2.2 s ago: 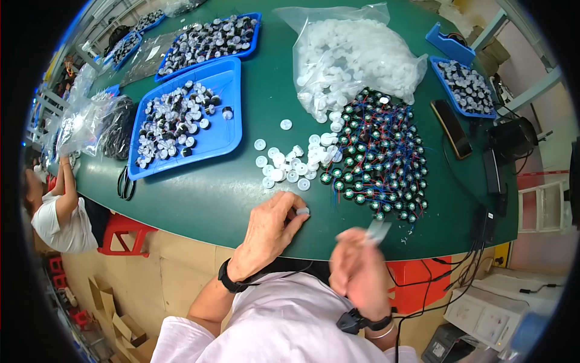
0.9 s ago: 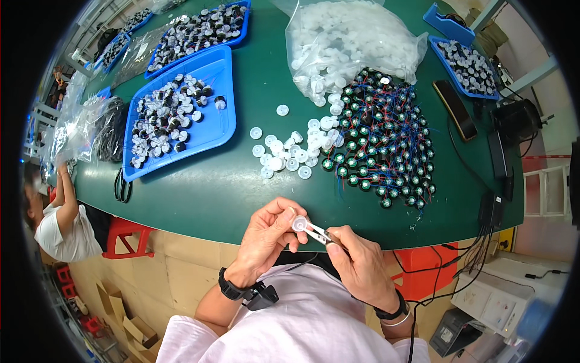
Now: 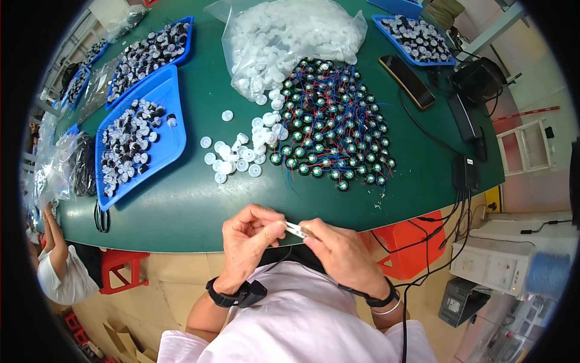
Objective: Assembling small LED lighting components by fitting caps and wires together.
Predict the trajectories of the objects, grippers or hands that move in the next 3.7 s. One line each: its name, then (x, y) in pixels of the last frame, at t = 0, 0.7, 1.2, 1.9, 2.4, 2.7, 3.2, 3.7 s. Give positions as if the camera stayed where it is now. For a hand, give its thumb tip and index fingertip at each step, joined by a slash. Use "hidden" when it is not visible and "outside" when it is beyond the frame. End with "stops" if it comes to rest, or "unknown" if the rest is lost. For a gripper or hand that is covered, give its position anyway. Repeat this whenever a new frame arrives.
small white-tipped tweezers: (303, 233) (347, 197) (317, 216) (307, 222) (317, 223) (318, 237) (319, 256) (309, 258)
translucent white round cap: (282, 226) (287, 212) (278, 219) (275, 216) (272, 213) (270, 214) (276, 217) (278, 218)
black LED module with red and blue wires: (343, 185) (317, 207) (295, 225) hidden hidden hidden hidden hidden
left hand: (280, 223)/(277, 219) (281, 210)/(292, 198) (285, 223)/(288, 211) (275, 215)/(276, 213) (260, 209)/(274, 195) (256, 209)/(273, 201) (262, 211)/(276, 204) (267, 217)/(277, 208)
right hand: (307, 239)/(307, 229) (343, 198)/(348, 189) (299, 233)/(309, 192) (300, 228)/(302, 220) (301, 223)/(302, 217) (302, 220)/(300, 213) (305, 224)/(299, 216) (299, 226)/(295, 216)

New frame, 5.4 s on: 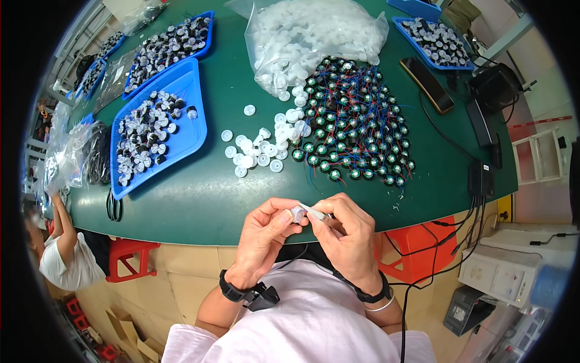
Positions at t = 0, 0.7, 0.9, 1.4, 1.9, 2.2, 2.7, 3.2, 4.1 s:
small white-tipped tweezers: (319, 215) (316, 217) (318, 216) (315, 218) (323, 222) (329, 222) (332, 219) (342, 211) (329, 222)
left hand: (286, 213)/(297, 205) (289, 214)/(299, 206) (289, 213)/(300, 206) (293, 214)/(300, 205) (290, 212)/(301, 207) (290, 213)/(298, 207) (303, 219)/(306, 211) (307, 224)/(308, 214) (295, 216)/(304, 211)

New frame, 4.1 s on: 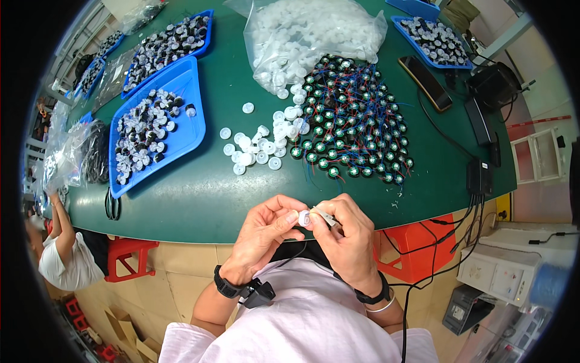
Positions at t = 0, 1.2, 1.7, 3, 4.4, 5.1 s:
small white-tipped tweezers: (328, 220) (327, 216) (318, 224) (344, 215) (345, 229) (350, 218)
translucent white round cap: (304, 219) (304, 218) (302, 217) (305, 228) (311, 228) (318, 222)
black LED module with red and blue wires: hidden hidden hidden (314, 236) (300, 224) (307, 225)
left hand: (294, 213)/(303, 208) (293, 214)/(302, 209) (291, 213)/(299, 209) (298, 228)/(300, 197) (299, 225)/(303, 214) (300, 228)/(310, 217)
right hand: (314, 220)/(320, 213) (317, 222)/(323, 209) (313, 224)/(318, 215) (314, 223)/(314, 217) (313, 237)/(314, 215) (324, 223)/(317, 213)

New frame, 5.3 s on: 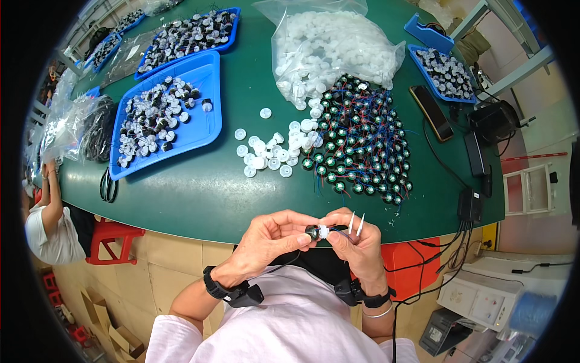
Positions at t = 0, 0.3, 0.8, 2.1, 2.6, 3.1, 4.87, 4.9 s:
small white-tipped tweezers: (355, 231) (354, 230) (343, 236) (339, 235) (335, 236) (343, 238) (339, 247) (338, 246)
translucent white round cap: (324, 231) (323, 233) (316, 227) (312, 223) (310, 224) (310, 222) (304, 239) (304, 239)
black LED module with red and blue wires: (312, 232) (311, 229) (310, 225) (315, 218) (305, 224) (312, 217) (308, 233) (307, 233)
left hand: (308, 238)/(315, 223) (307, 237)/(312, 219) (306, 234)/(311, 219) (304, 222)/(311, 216) (305, 231)/(307, 217) (303, 223)/(308, 211) (298, 243)/(307, 225) (298, 242)/(306, 225)
right hand: (329, 234)/(325, 225) (328, 235)/(323, 227) (321, 232)/(319, 217) (319, 231)/(318, 217) (315, 231)/(314, 219) (314, 234)/(320, 213) (311, 241)/(317, 228) (310, 241)/(316, 228)

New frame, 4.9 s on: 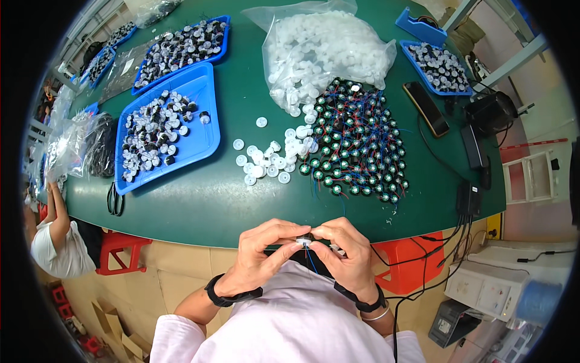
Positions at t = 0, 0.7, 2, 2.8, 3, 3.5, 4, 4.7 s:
small white-tipped tweezers: (336, 248) (378, 230) (340, 239) (319, 236) (318, 235) (334, 216) (351, 245) (333, 243)
translucent white round cap: hidden hidden (304, 218) (305, 227) (307, 230) (290, 216) (310, 223) hidden
black LED module with red and blue wires: (336, 190) (336, 190) (336, 190) (336, 190) (336, 190) (334, 209) (330, 231) hidden
left hand: (298, 245)/(304, 229) (292, 206)/(298, 209) (292, 215)/(307, 206) (300, 225)/(309, 220) (309, 234)/(312, 228) (286, 215)/(292, 207) (312, 230)/(320, 218) (311, 231)/(311, 228)
right hand: (310, 244)/(315, 232) (366, 226)/(362, 214) (337, 247)/(335, 235) (319, 244)/(323, 238) (316, 245)/(321, 238) (333, 220)/(340, 195) (333, 244)/(351, 200) (324, 238)/(325, 225)

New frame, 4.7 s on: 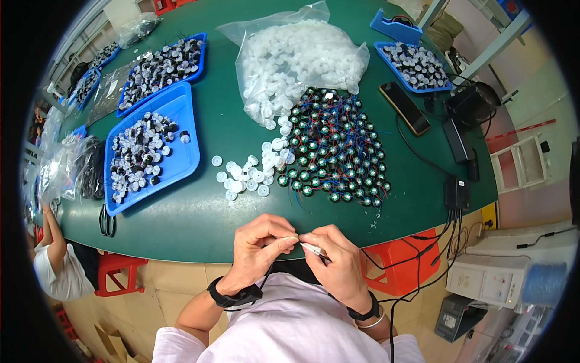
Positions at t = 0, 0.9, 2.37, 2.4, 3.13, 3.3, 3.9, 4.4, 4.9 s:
small white-tipped tweezers: (316, 251) (333, 261) (314, 261) (315, 258) (317, 249) (315, 250) (312, 253) (322, 252) (325, 247)
translucent white round cap: hidden (284, 233) (288, 239) (288, 239) (288, 239) (288, 238) (288, 240) (291, 238) (293, 255)
left hand: (293, 241)/(293, 238) (272, 228)/(285, 219) (280, 236)/(289, 230) (280, 236)/(288, 230) (278, 234)/(290, 232) (278, 233)/(289, 232) (283, 238)/(289, 232) (288, 244)/(287, 230) (290, 255)/(289, 219)
right hand: (307, 247)/(306, 234) (311, 242)/(310, 235) (298, 243)/(300, 234) (298, 242)/(301, 232) (298, 241)/(304, 236) (298, 242)/(303, 237) (297, 242)/(302, 240) (297, 245)/(304, 238) (294, 253)/(292, 244)

